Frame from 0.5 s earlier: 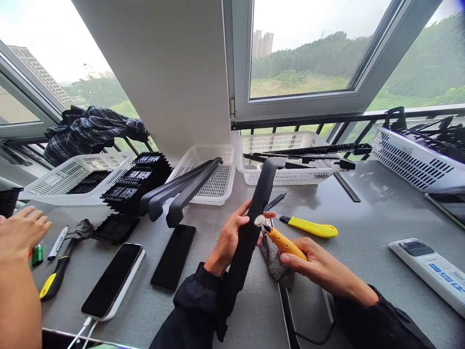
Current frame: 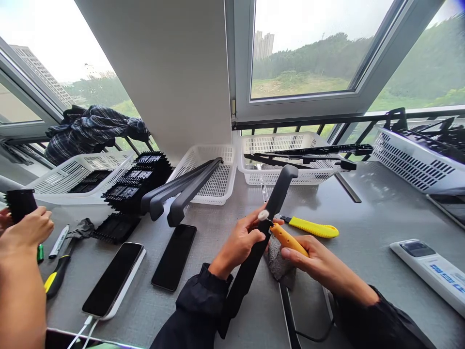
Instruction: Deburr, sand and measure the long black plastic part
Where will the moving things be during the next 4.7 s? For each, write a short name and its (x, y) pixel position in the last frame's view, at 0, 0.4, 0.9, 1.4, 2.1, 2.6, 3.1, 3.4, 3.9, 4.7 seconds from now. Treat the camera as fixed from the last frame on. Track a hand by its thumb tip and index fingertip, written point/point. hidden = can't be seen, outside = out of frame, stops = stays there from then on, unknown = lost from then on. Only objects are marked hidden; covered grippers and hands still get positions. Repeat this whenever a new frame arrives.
long black plastic part: (256, 247) (257, 249) (256, 249) (249, 248) (243, 244) (242, 243) (245, 243) (254, 247) (262, 247) (236, 240)
orange rotary sanding tool: (288, 240) (289, 238) (291, 234) (290, 232) (282, 249) (270, 297) (279, 251) (297, 229) (321, 217) (288, 226)
left hand: (266, 240)/(274, 202) (266, 242)/(270, 199) (265, 241)/(270, 199) (257, 231)/(257, 192) (250, 217)/(252, 190) (246, 209)/(246, 190) (251, 212)/(257, 194) (262, 222)/(270, 201) (269, 229)/(279, 204) (237, 206)/(241, 188)
right hand: (278, 249)/(297, 259) (278, 247)/(297, 258) (279, 243)/(300, 255) (281, 240)/(299, 254) (274, 259)/(294, 269) (267, 324)/(298, 308) (269, 261)/(290, 274) (285, 231)/(293, 251) (305, 216)/(311, 237) (283, 231)/(280, 217)

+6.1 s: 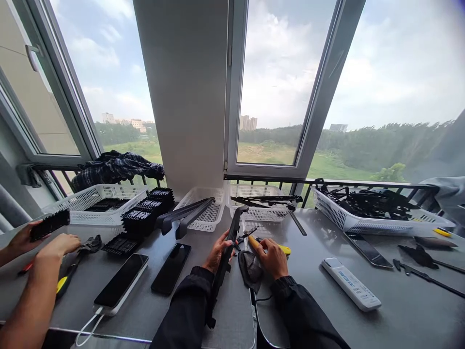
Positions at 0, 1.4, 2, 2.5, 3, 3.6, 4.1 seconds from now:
long black plastic part: (224, 262) (231, 248) (231, 245) (227, 246) (226, 255) (231, 248) (239, 255)
yellow utility knife: (282, 249) (270, 243) (272, 239) (271, 237) (271, 232) stops
grey cloth: (250, 269) (250, 269) (250, 269) (250, 269) (240, 262) (230, 256) (242, 241)
left hand: (232, 241)/(234, 227) (228, 228)/(237, 239) (229, 228)/(239, 239) (227, 225)/(236, 235) (226, 226)/(231, 233) (230, 228)/(236, 239) (236, 231)/(255, 237)
right hand: (259, 245)/(259, 250) (268, 249)/(266, 243) (270, 241)/(268, 239) (262, 243)/(259, 239) (242, 268)/(244, 272) (236, 274)/(227, 271) (246, 259)/(236, 246)

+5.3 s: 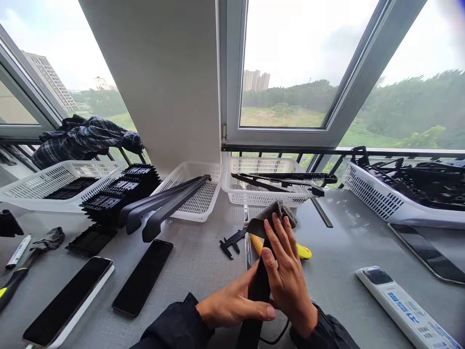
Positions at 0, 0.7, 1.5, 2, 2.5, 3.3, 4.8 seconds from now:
long black plastic part: (262, 276) (275, 277) (214, 259) (216, 261) (221, 265) (225, 271) (198, 257)
yellow utility knife: (301, 251) (301, 251) (301, 251) (301, 251) (278, 246) (293, 247) (293, 247)
grey cloth: (276, 219) (292, 216) (243, 274) (244, 303) stops
black caliper: (236, 238) (236, 238) (236, 238) (236, 238) (236, 238) (236, 238) (226, 198)
left hand: (281, 320)/(281, 253) (285, 343)/(295, 286) (216, 224)/(228, 227) (223, 229)/(227, 233) (223, 228)/(235, 227) (222, 228)/(239, 239) (191, 216)/(209, 225)
right hand: (265, 249)/(265, 221) (302, 229)/(297, 207) (250, 274)/(237, 256) (254, 267)/(246, 266) (273, 243)/(268, 246) (259, 248)/(253, 244) (228, 200)/(223, 195)

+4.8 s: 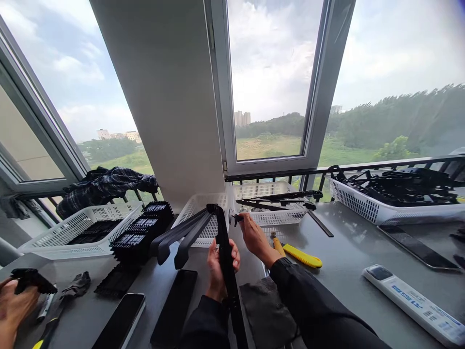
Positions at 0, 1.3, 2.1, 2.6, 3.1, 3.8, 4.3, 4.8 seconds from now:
long black plastic part: (229, 274) (265, 256) (267, 258) (268, 259) (266, 257) (265, 257) (265, 256) (258, 248)
black caliper: (242, 219) (257, 239) (260, 240) (260, 239) (259, 240) (259, 240) (260, 238) (278, 234)
left hand: (217, 237)/(233, 245) (250, 250)/(249, 245) (252, 252)/(250, 248) (253, 254)/(250, 249) (252, 253)/(249, 248) (252, 252)/(248, 247) (253, 251)/(248, 247) (230, 238)/(231, 238)
right hand: (242, 222)/(237, 218) (262, 246)/(250, 238) (265, 248)/(254, 236) (266, 247)/(255, 236) (264, 248)/(253, 238) (265, 248)/(252, 237) (269, 245)/(257, 234) (285, 241)/(273, 231)

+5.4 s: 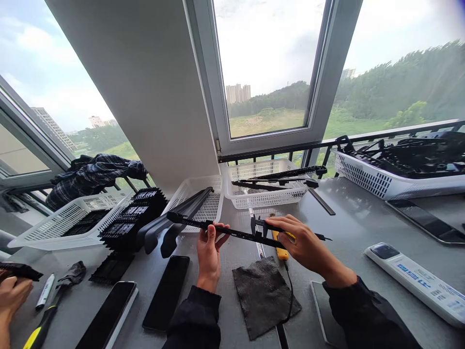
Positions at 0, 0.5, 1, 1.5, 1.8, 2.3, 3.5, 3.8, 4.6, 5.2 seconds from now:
long black plastic part: (246, 236) (246, 234) (245, 234) (245, 235) (245, 235) (245, 235) (241, 240) (240, 246) (238, 238) (238, 223)
black caliper: (268, 226) (267, 225) (267, 226) (267, 226) (267, 227) (266, 226) (261, 249) (253, 262) (257, 263) (273, 267)
left hand: (212, 225)/(216, 227) (213, 225)/(216, 227) (211, 224)/(216, 227) (211, 225)/(215, 227) (211, 225)/(214, 227) (211, 225)/(214, 227) (206, 224)/(210, 223) (213, 225)/(222, 223) (231, 231)/(234, 228) (180, 234)/(196, 212)
right hand: (279, 232)/(263, 222) (278, 232)/(262, 224) (277, 232)/(260, 227) (276, 232)/(259, 228) (276, 233)/(259, 228) (276, 233)/(260, 228) (263, 241)/(258, 243) (257, 257)/(248, 250) (256, 245)/(258, 249) (277, 229)/(277, 236)

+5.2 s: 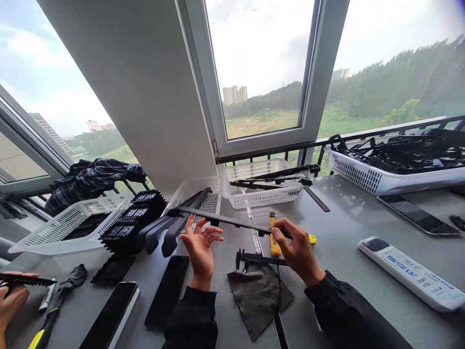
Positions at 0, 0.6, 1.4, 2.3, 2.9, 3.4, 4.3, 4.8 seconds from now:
long black plastic part: (236, 222) (262, 260) (221, 223) (190, 218) stops
black caliper: (260, 260) (260, 260) (260, 260) (260, 260) (260, 260) (260, 260) (260, 260) (271, 267)
left hand: (180, 233)/(195, 213) (220, 228)/(250, 237) (174, 228)/(190, 238) (184, 226)/(187, 225) (213, 228)/(210, 231) (223, 230)/(221, 221) (245, 246)/(246, 235) (257, 266)/(262, 251)
right hand: (272, 226)/(274, 233) (304, 210)/(303, 221) (306, 211)/(301, 213) (292, 215)/(289, 223) (292, 215)/(289, 218) (289, 220)/(287, 220) (298, 211)/(303, 204) (301, 178)/(304, 181)

